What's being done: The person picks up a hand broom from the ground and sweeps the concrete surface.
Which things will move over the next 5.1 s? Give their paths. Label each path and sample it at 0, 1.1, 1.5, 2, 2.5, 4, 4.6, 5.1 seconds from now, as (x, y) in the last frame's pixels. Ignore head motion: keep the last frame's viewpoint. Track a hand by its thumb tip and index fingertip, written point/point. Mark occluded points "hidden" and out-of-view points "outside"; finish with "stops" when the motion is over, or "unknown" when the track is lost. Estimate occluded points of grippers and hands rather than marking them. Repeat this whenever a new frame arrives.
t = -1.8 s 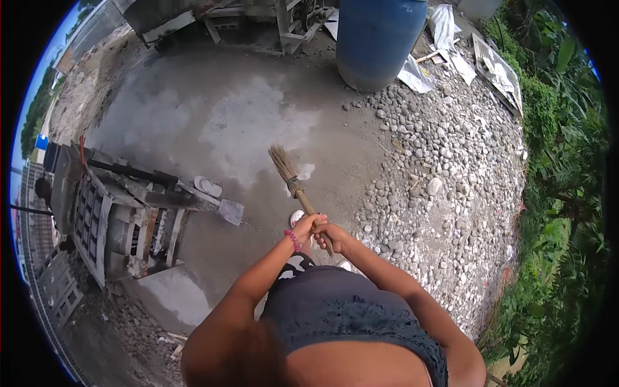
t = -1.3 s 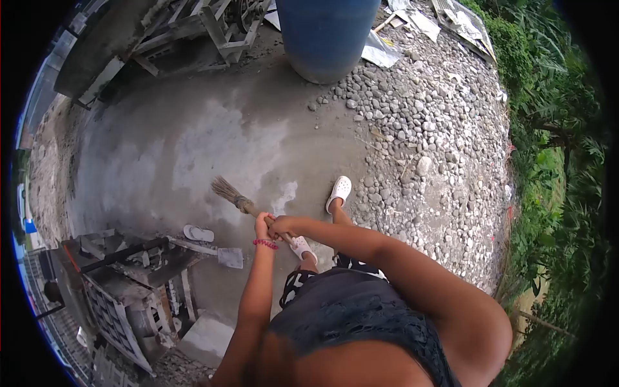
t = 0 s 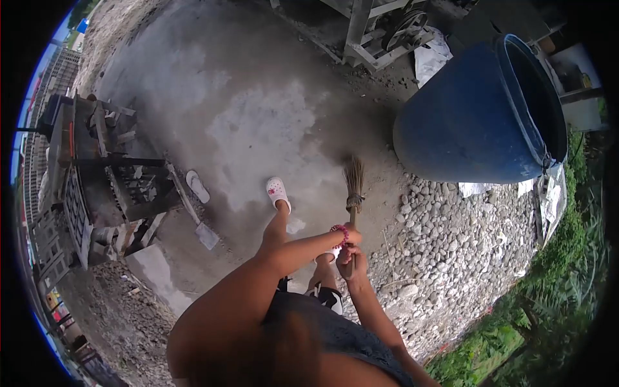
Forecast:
stick broom with wooden handle: (354, 204) (214, 31) (282, 22) (298, 28) (323, 65) (339, 180) (323, 197) (357, 281)
left hand: (357, 240)/(352, 240) (225, 46)/(222, 51) (284, 43)/(279, 45) (275, 46)/(273, 49) (290, 75)/(290, 77) (304, 177)/(303, 176) (298, 213)/(294, 212) (316, 279)/(315, 276)
right hand: (351, 248)/(351, 247) (210, 51)/(214, 52) (265, 34)/(265, 36) (257, 30)/(255, 31) (277, 56)/(274, 56) (293, 152)/(293, 154) (283, 211)/(282, 213) (306, 269)/(306, 271)

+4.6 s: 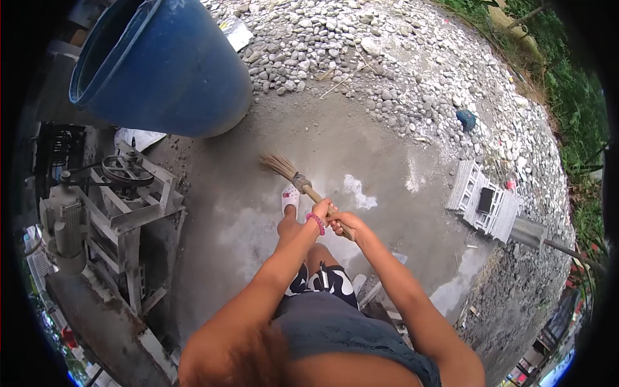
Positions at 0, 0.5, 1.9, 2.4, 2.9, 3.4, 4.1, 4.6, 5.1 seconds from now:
stick broom with wooden handle: (303, 184) (373, 113) (267, 318) (269, 333) (272, 373) outside (327, 341) (306, 364) (359, 313)
white flip-flop: (359, 283) (359, 283) (359, 283) (359, 283) (359, 283) (359, 283) (369, 267) (412, 174) (412, 174)
left hand: (330, 199)/(330, 203) (387, 158)/(385, 160) (244, 307)/(240, 302) (246, 324)/(241, 318) (252, 366)/(250, 363) outside (300, 338)/(297, 337) (278, 368)/(275, 364) (332, 319)/(328, 318)
right hand: (331, 219)/(333, 219) (378, 177)/(381, 175) (229, 302)/(224, 300) (234, 323)/(230, 320) (243, 361)/(242, 357) outside (294, 348)/(294, 344) (275, 363)/(275, 363) (322, 323)/(322, 322)

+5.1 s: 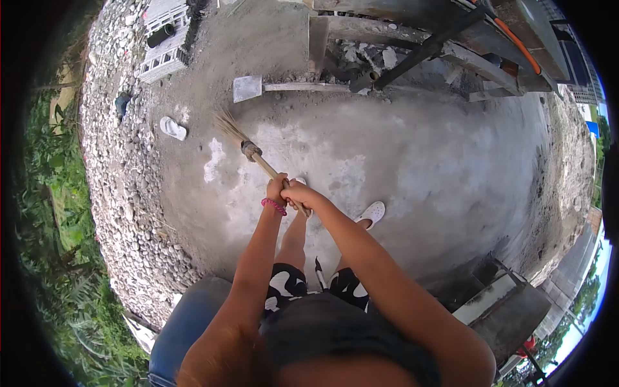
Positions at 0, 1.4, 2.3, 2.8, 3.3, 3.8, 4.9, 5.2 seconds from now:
stick broom with wooden handle: (251, 151) (341, 144) (293, 170) (261, 202) (312, 260) (133, 182) (154, 152) (168, 103)
white flip-flop: (173, 128) (173, 128) (173, 128) (173, 128) (173, 128) (104, 158) (146, 137) (146, 137)
left hand: (285, 175)/(286, 180) (351, 184)/(350, 188) (302, 213)/(301, 217) (295, 247)/(296, 251) (302, 284)/(298, 287) (161, 207)/(163, 210) (176, 187)/(178, 186) (177, 143)/(179, 146)
right hand: (282, 197)/(284, 196) (336, 199)/(336, 199) (279, 226)/(281, 227) (285, 272)/(287, 267) (278, 286)/(278, 287) (156, 224)/(158, 225) (168, 203)/(175, 194) (161, 162)/(168, 155)

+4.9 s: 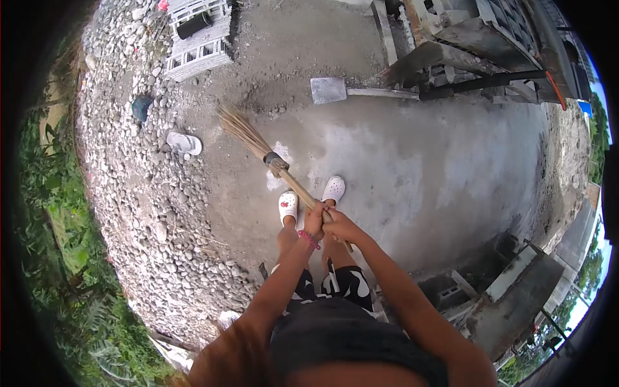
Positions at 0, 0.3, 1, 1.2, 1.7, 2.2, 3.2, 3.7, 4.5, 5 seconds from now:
stick broom with wooden handle: (277, 164) (316, 104) (291, 164) (253, 168) (228, 168) (200, 229) (456, 247) (513, 213) (548, 190) (558, 184)
left hand: (325, 205)/(324, 205) (335, 155)/(335, 158) (323, 214)/(323, 215) (274, 204)/(277, 210) (272, 217)/(273, 219) (253, 233)/(259, 240) (438, 258)/(436, 262) (507, 223)/(505, 223) (545, 197)/(546, 197) (557, 186)/(557, 185)
right hand: (325, 227)/(321, 215) (320, 180)/(322, 170) (300, 240)/(302, 239) (269, 223)/(271, 225) (263, 245)/(265, 242) (261, 262)/(265, 262) (448, 289)/(443, 285) (532, 255)/(529, 248) (589, 277)/(589, 278) (593, 254)/(593, 254)

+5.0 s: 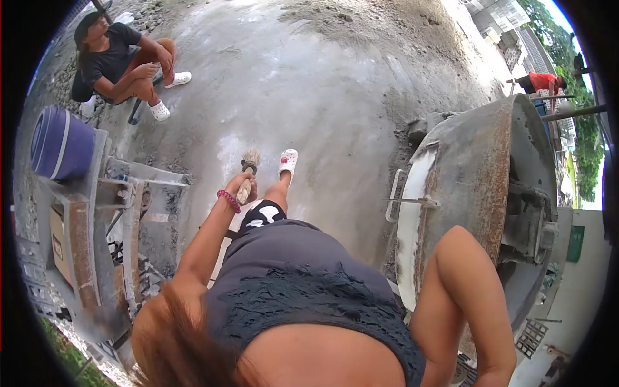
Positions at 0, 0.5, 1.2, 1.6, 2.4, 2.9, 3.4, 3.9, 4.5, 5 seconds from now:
stick broom with wooden handle: (250, 168) (338, 61) (417, 69) (419, 72) (417, 48) (443, 56) (442, 49) (448, 65) (462, 60) (452, 51)
left hand: (253, 173)/(249, 176) (334, 76)/(332, 76) (417, 62)/(415, 64) (413, 58)/(411, 57) (415, 34)/(413, 34) (439, 46)/(438, 46) (446, 55)/(444, 54) (445, 60)/(443, 60) (455, 50)/(453, 50) (456, 54)/(455, 53)
right hand: outside (509, 24)/(513, 11) (404, 73)/(401, 73) (407, 73)/(404, 71) (401, 45)/(401, 52) (431, 51)/(431, 60) (435, 49)/(433, 55) (439, 62)/(440, 69) (450, 59)/(451, 63) (446, 52)/(446, 56)

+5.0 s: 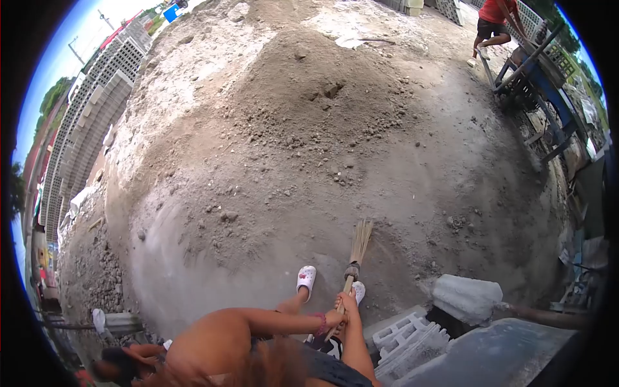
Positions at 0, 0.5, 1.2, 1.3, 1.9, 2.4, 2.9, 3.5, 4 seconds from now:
stick broom with wooden handle: (352, 272) (405, 289) (339, 261) (340, 268) (369, 292) (363, 294) stops
right hand: (339, 296)/(347, 286) (389, 299)/(393, 296) (353, 266)/(354, 267) (354, 283)/(355, 282) (376, 307)/(379, 306) (367, 309)/(371, 307) stops

